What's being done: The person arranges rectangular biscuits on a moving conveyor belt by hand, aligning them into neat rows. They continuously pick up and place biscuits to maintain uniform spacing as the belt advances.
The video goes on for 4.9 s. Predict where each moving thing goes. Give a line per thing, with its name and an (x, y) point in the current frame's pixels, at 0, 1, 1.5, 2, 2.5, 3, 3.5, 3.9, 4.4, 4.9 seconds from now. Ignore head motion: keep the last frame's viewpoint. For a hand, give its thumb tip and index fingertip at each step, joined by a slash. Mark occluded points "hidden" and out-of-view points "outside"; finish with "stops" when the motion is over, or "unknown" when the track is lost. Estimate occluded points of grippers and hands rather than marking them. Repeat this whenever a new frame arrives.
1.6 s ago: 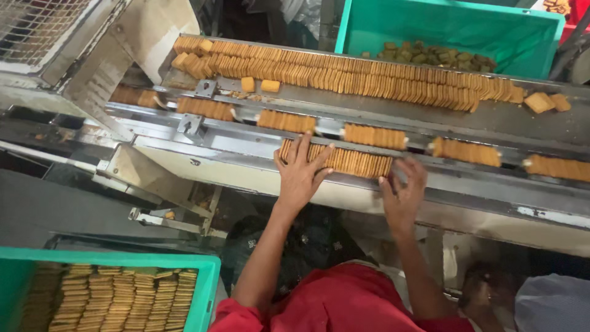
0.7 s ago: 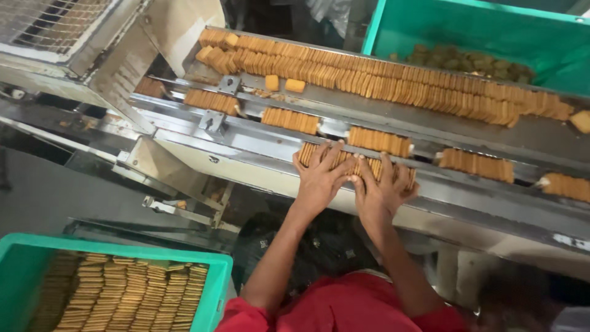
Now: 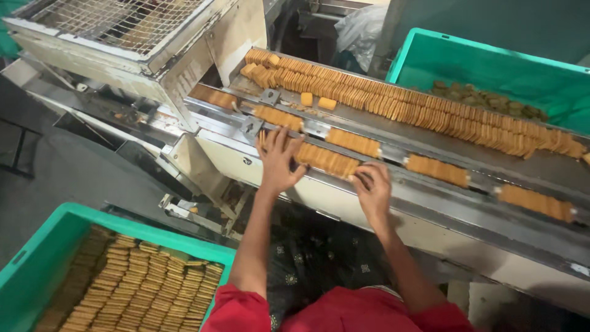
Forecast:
row of biscuits: (309, 155) (298, 150) (292, 148) (301, 149) (306, 153) (325, 152) (376, 167) (393, 171) (401, 172) (387, 176)
single biscuit: (327, 103) (327, 108) (298, 94) (329, 125) hidden hidden hidden hidden hidden hidden
single biscuit: (306, 99) (306, 99) (291, 92) (324, 125) hidden hidden hidden hidden hidden hidden
left hand: (307, 167)/(303, 137) (296, 157)/(273, 124) (294, 155)/(270, 124) (294, 154)/(272, 124) (296, 157)/(276, 130) (305, 156)/(294, 137) (354, 181)/(352, 151) (367, 181)/(365, 160) (368, 180)/(361, 149) (363, 180)/(357, 156)
right hand: (350, 177)/(357, 170) (332, 106)/(332, 105) (295, 94)/(301, 92) (333, 127)/(336, 116) (344, 183)/(355, 163) (351, 180)/(357, 166) (402, 195)/(422, 179) (421, 200)/(446, 183) (425, 200)/(455, 182) (419, 203)/(437, 189)

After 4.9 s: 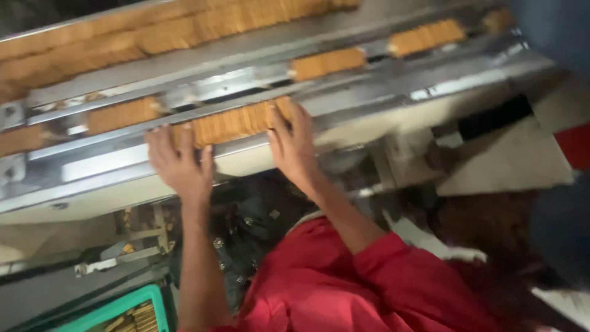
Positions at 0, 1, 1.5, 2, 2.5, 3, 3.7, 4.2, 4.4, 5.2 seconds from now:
row of biscuits: (226, 124) (223, 126) (218, 129) (166, 140) (176, 145) (185, 143) (182, 136) (187, 135) (191, 131) (177, 136)
stack of biscuits: hidden hidden hidden (311, 109) (316, 113) (332, 112) (360, 91) (358, 98) (360, 97) (360, 92)
left hand: (209, 144)/(186, 122) (209, 148)/(179, 125) (222, 146)/(200, 121) (205, 140)/(187, 122) (209, 140)/(189, 120) (217, 143)/(196, 129) (216, 135)/(195, 118) (217, 141)/(201, 124) (215, 144)/(201, 124) (210, 131)/(191, 114)
right hand: (272, 132)/(276, 108) (228, 144)/(231, 116) (228, 145)/(226, 118) (277, 124)/(280, 104) (291, 130)/(327, 82) (301, 124)/(337, 83) (329, 113)/(337, 92) (330, 113)/(340, 88) (331, 111)/(342, 87) (330, 106)/(341, 83)

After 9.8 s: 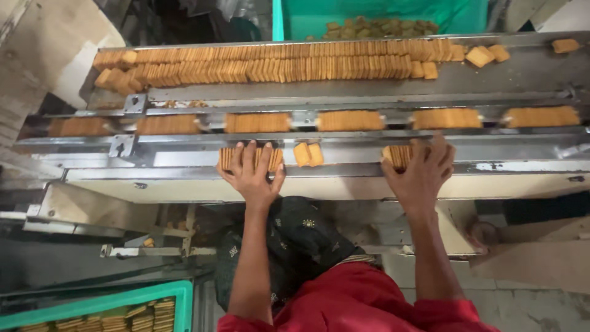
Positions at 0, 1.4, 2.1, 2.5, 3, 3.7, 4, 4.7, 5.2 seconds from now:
row of biscuits: (251, 159) (250, 159) (251, 157) (250, 157) (250, 157) (273, 169) (361, 169) (382, 153) (391, 155)
stack of biscuits: (416, 156) (399, 153) (386, 155) (387, 154) (385, 133) (459, 161) (451, 152) hidden hidden
left hand: (280, 163)/(269, 146) (279, 164)/(267, 146) (278, 165)/(265, 145) (277, 165)/(264, 145) (279, 166)/(267, 146) (308, 177)/(294, 157) (392, 197)/(399, 178) (399, 173)/(398, 142) (398, 174)/(396, 143)
right hand: (383, 162)/(414, 141) (367, 157)/(405, 134) (357, 165)/(374, 144) (356, 159)/(394, 132) (355, 145)/(378, 121) (421, 160)/(459, 149) (416, 157)/(450, 140) (402, 165)/(426, 139) (399, 169)/(412, 145)

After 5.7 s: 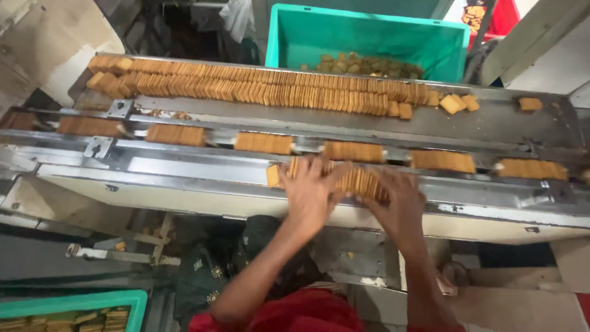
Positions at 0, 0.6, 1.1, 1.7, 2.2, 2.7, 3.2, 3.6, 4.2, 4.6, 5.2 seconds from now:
row of biscuits: (339, 178) (323, 103) (318, 107) stops
small bunch of biscuits: (275, 175) (275, 175) (275, 175) (275, 175) (275, 175) (275, 175) (275, 175) (275, 175) (275, 175) (285, 168) hidden
handful of biscuits: hidden hidden hidden hidden (381, 146) (453, 143) (434, 100) (444, 94) (458, 113) stops
left hand: (344, 192)/(347, 162) (284, 92)/(272, 62) (168, 135)/(163, 124) (269, 128)/(258, 108) (359, 148)/(362, 129) (436, 156)/(451, 118) (368, 117)/(365, 95) (231, 166)/(221, 143) (244, 174)/(246, 157) (306, 169)/(272, 168) (294, 170)/(284, 166)
right hand: (357, 200)/(371, 169) (345, 109)/(353, 81) (264, 155)/(263, 145) (317, 137)/(322, 118) (379, 136)/(388, 116) (458, 140)/(455, 123) (452, 81)/(437, 80) (423, 87)/(439, 74) (387, 141)/(390, 133) (433, 149)/(437, 149) (528, 163)/(531, 160)

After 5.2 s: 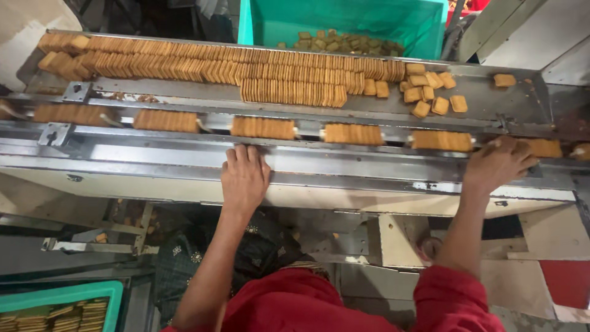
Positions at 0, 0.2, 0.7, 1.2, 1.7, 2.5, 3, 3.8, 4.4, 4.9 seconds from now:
small bunch of biscuits: hidden hidden hidden hidden hidden hidden (282, 159) (250, 157) (246, 158) (244, 158)
handful of biscuits: (433, 100) (433, 100) (419, 88) (425, 86) (433, 90) (418, 97) (292, 159) hidden hidden hidden
pair of biscuits: hidden hidden hidden hidden hidden (450, 104) (450, 104) (450, 104) (455, 109) (446, 79)
left hand: (265, 160)/(253, 155) (262, 161)/(251, 149) (251, 164)/(247, 155) (255, 162)/(248, 156) (258, 163)/(250, 154) (258, 168)/(250, 154) (286, 175)/(280, 145) (281, 165)/(278, 142) stops
right hand: (492, 146)/(496, 142) (464, 120)/(466, 116) (421, 91)/(436, 93) (427, 90)/(440, 78) (432, 91)/(441, 91) (419, 104)/(423, 89) (288, 173)/(295, 161) (313, 158)/(311, 152) (446, 105)/(457, 98) (438, 97)/(455, 82)

